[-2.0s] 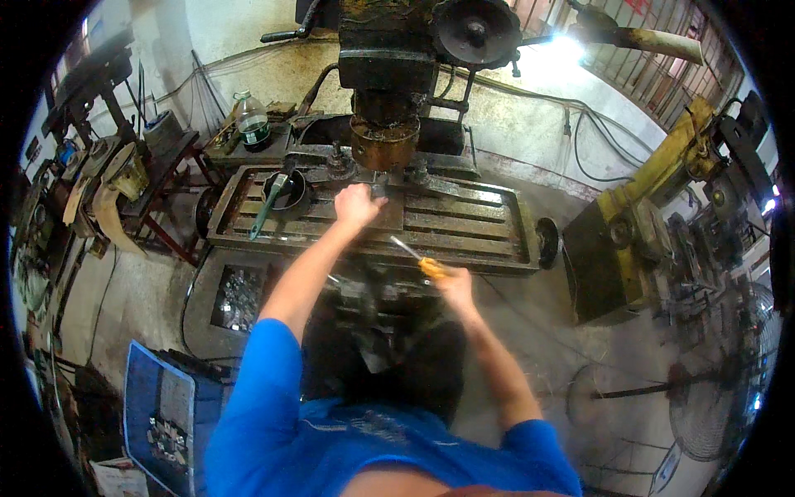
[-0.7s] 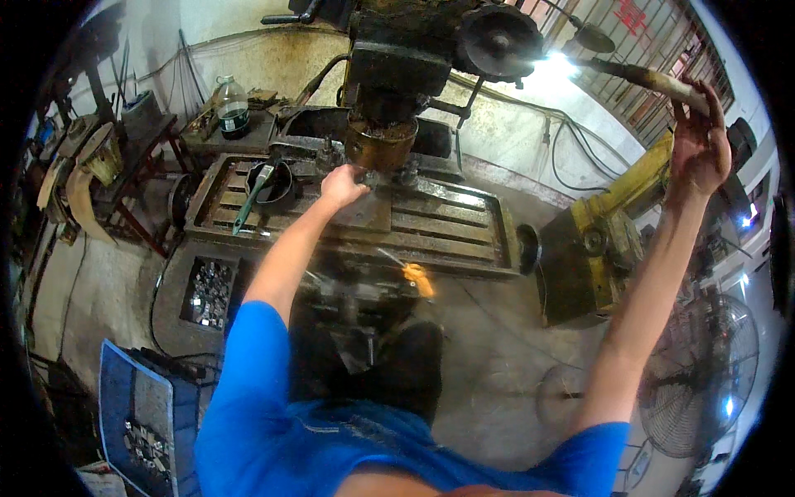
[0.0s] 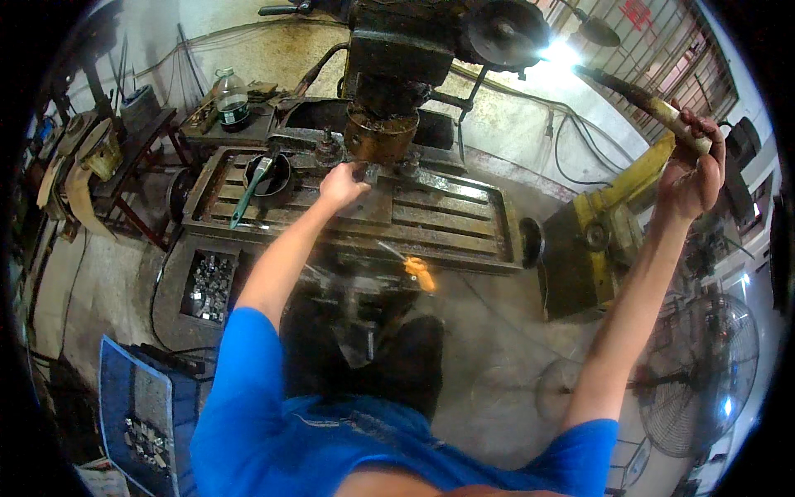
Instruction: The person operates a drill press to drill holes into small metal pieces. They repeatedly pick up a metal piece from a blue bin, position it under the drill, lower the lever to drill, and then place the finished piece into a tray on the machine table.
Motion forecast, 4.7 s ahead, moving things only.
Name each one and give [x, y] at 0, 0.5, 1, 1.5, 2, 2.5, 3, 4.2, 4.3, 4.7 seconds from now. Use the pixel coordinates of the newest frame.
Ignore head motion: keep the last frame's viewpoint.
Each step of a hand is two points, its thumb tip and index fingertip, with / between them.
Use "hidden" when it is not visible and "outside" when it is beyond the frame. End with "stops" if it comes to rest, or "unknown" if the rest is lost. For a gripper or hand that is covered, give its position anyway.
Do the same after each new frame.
drill press feed lever: [646, 102] [659, 111] [654, 99] stops
small metal block: [369, 174] [368, 187] [367, 189] [366, 191] [366, 205] [367, 188] [365, 188] [360, 190] [362, 190] [370, 176]
left hand: [369, 189]/[361, 170] [356, 197]/[355, 186] [355, 195]/[358, 189] [356, 192]/[359, 187] [360, 215]/[369, 197] [359, 198]/[361, 182] [348, 194]/[357, 180] [348, 196]/[344, 189] [350, 194]/[346, 190] [370, 189]/[357, 186]
right hand: [708, 159]/[700, 116] [708, 173]/[709, 119] [414, 243]/[411, 199] [379, 226]/[374, 192] [380, 227]/[376, 191] [380, 223]/[375, 191] [373, 220]/[372, 193] [362, 218]/[365, 203] [370, 220]/[370, 204] [416, 253]/[413, 227]

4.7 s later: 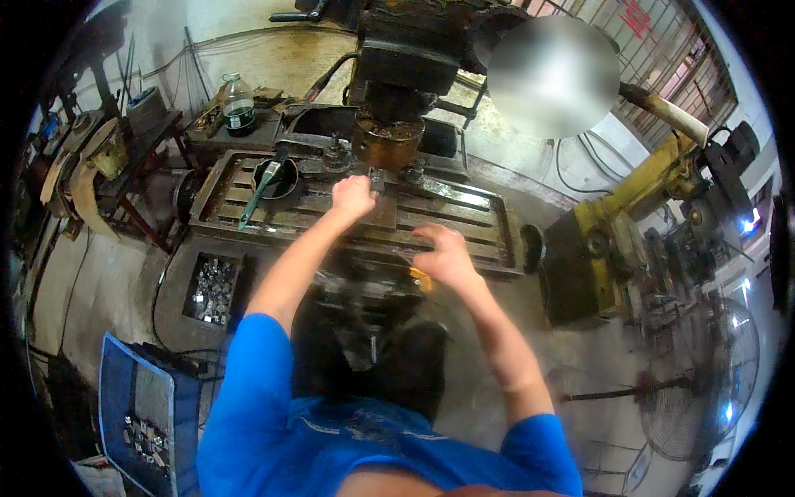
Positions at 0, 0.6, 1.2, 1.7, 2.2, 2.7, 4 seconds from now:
drill press feed lever: [656, 107] [656, 107] [612, 175] [606, 180] [604, 178] [610, 171] [572, 193]
small metal block: [375, 183] [371, 178] [374, 178] [372, 178] [370, 179] [371, 178] [272, 272]
left hand: [375, 195]/[363, 192] [367, 187]/[357, 174] [370, 187]/[358, 174] [370, 187]/[356, 177] [369, 188]/[357, 176] [372, 187]/[356, 177] [274, 283]/[274, 268]
right hand: [420, 258]/[418, 232] [716, 151]/[703, 96] [642, 234]/[631, 193] [626, 232]/[622, 199] [624, 230]/[622, 199] [637, 220]/[628, 192] [583, 256]/[580, 229]

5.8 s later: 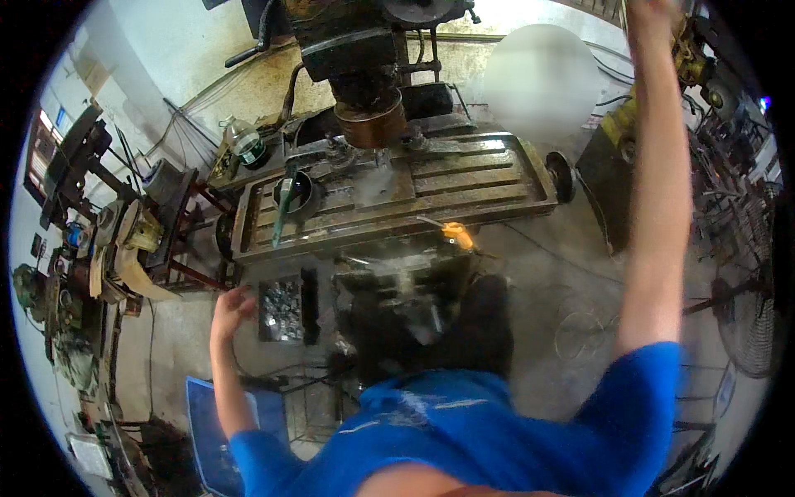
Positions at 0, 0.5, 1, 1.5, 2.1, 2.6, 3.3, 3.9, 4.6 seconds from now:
yellow air blow gun: [456, 234] [466, 231] [443, 289] [434, 240] [412, 197] [395, 309] [366, 332] [369, 336] [373, 309]
small metal block: [248, 298] [291, 282] [407, 262] [375, 245] [333, 270] [340, 280] hidden hidden hidden
small metal block: hidden hidden hidden hidden hidden hidden [228, 463] [211, 453] [293, 291]
left hand: [251, 301]/[248, 287] [294, 296]/[289, 280] [410, 251]/[417, 260] [372, 252]/[372, 238] [329, 272]/[331, 261] [332, 276]/[343, 282] [245, 468]/[233, 466] [215, 453]/[212, 454] [289, 294]/[288, 284]

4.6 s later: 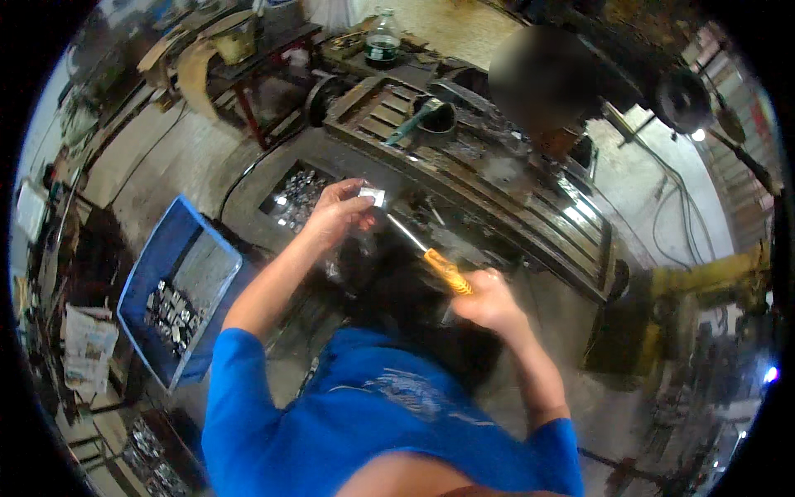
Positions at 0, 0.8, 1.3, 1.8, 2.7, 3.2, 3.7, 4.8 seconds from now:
yellow air blow gun: [445, 270] [533, 319] [525, 304] [540, 295] [537, 250] [527, 260] stops
drill press feed lever: [752, 164] [752, 164] [752, 164] [752, 164] [752, 164] [752, 164] hidden [715, 230]
small metal block: [371, 196] [512, 175] [515, 167] [501, 161] [515, 161] [515, 157] stops
left hand: [368, 196]/[370, 187] [508, 180]/[517, 167] [525, 185]/[514, 161] [500, 169]/[496, 149] [519, 173]/[498, 161] [512, 165]/[501, 148] [513, 163]/[508, 146] [511, 163]/[500, 146]
right hand: [464, 302]/[470, 298] [525, 347]/[522, 338] [518, 333]/[521, 328] [530, 323]/[532, 320] [529, 263]/[524, 265] [570, 291]/[573, 273] unknown

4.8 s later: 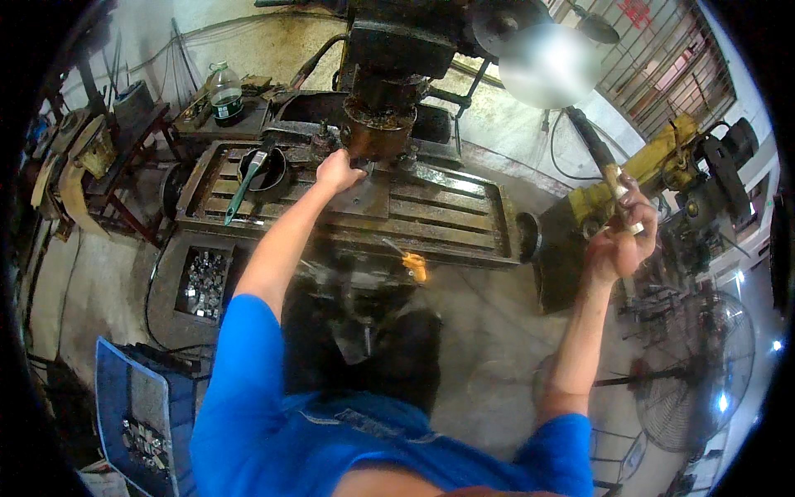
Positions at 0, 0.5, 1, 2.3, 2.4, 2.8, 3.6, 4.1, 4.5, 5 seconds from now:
drill press feed lever: [602, 155] [601, 160] [596, 163] [582, 175] [594, 169] [608, 157] [635, 136] [633, 126] [651, 131] [651, 131]
small metal block: [361, 165] [362, 166] [346, 166] [191, 275] [147, 304] [131, 437] hidden hidden hidden hidden
small metal block: hidden hidden hidden hidden hidden hidden hidden [139, 414] [149, 399] [155, 391]
left hand: [363, 175]/[347, 163] [363, 174]/[345, 163] [350, 178]/[346, 161] [193, 290]/[191, 264] [152, 319]/[147, 298] [139, 439]/[134, 437] [146, 420]/[138, 419] [142, 409]/[134, 409] [153, 400]/[145, 394] [153, 388]/[143, 387]
right hand: [619, 227]/[630, 219] [612, 230]/[624, 221] [610, 232]/[613, 225] [588, 226]/[592, 221] [602, 226]/[609, 215] [627, 198]/[633, 177] [670, 175]/[667, 151] [682, 173]/[674, 146] [648, 215]/[662, 184] [416, 277]/[416, 276]

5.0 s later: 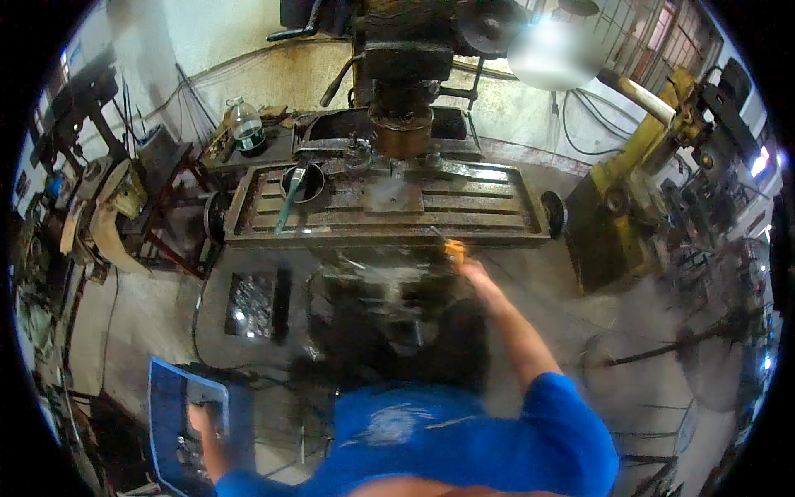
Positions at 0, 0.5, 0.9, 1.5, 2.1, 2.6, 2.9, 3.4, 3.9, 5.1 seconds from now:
yellow air blow gun: [455, 251] [463, 275] [447, 229] [434, 203] [419, 283] [420, 274] [444, 260] [429, 197] [461, 239] [454, 257]
drill press feed lever: [634, 92] [634, 92] [634, 92] [634, 92] [634, 92] [634, 92] [634, 92] [634, 92] [634, 92] [604, 106]
small metal block: [209, 409] [150, 360] [235, 300] [263, 304] [354, 262] [356, 260] [375, 239] [388, 184] [393, 177] [394, 171]
left hand: [206, 406]/[196, 406] [142, 363]/[146, 354] [222, 303]/[227, 300] [258, 303]/[257, 301] [349, 259]/[349, 256] [359, 269]/[356, 250] [379, 247]/[373, 227] [390, 196]/[378, 178] [390, 190]/[389, 178] [396, 180]/[380, 171]
right hand: [457, 268]/[456, 268] [483, 298]/[448, 285] [464, 256]/[472, 244] [449, 218]/[456, 220] [445, 302]/[450, 300] [450, 291]/[455, 287] [465, 283]/[465, 280] [445, 216]/[451, 218] [462, 255]/[456, 246] [666, 169]/[646, 133]

